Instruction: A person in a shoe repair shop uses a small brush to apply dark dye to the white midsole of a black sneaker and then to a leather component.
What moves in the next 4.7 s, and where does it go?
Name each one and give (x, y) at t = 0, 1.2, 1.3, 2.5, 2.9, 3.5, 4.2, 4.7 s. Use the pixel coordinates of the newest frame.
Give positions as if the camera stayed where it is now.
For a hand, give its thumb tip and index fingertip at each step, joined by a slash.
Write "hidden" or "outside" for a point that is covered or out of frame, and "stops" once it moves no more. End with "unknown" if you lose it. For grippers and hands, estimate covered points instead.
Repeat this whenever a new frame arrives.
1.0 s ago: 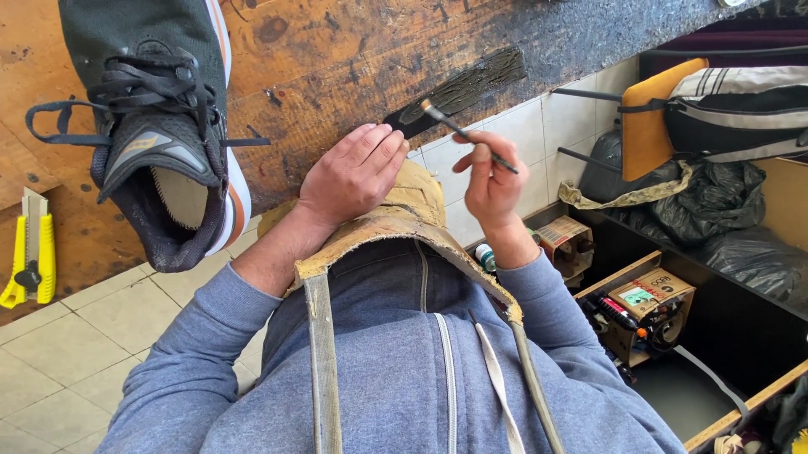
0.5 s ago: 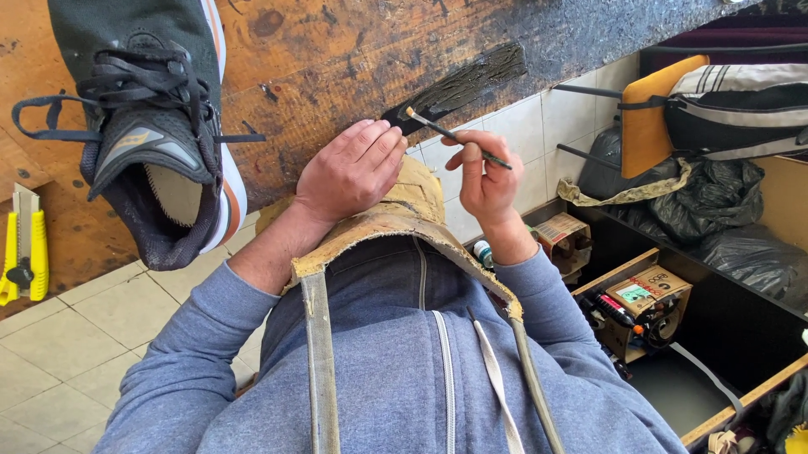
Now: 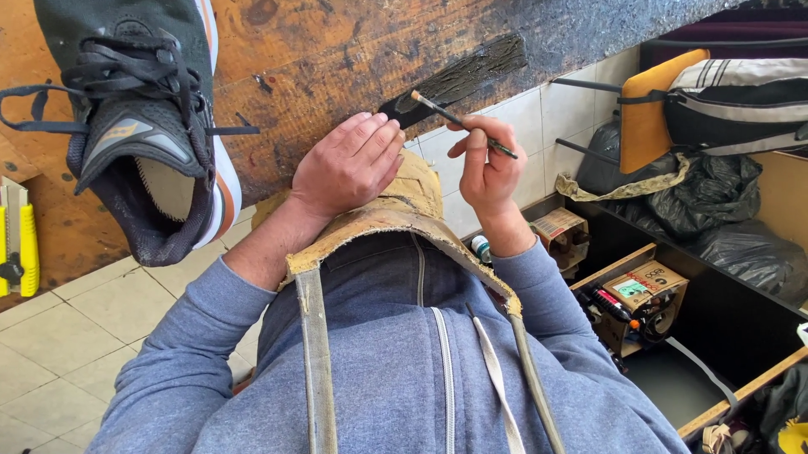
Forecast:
small green-handled brush: (465, 125) (470, 133) (477, 135) outside hidden hidden (476, 132) (477, 131)
left hand: (404, 154)/(403, 133) (408, 153)/(405, 133) (409, 153)/(406, 132) (401, 141)/(394, 122) (409, 142)/(393, 117) (403, 154)/(395, 130) (402, 155)/(401, 138) (397, 155)/(399, 138)
right hand: (474, 134)/(462, 127) (482, 138)/(471, 132) (487, 139)/(476, 135) outside unknown

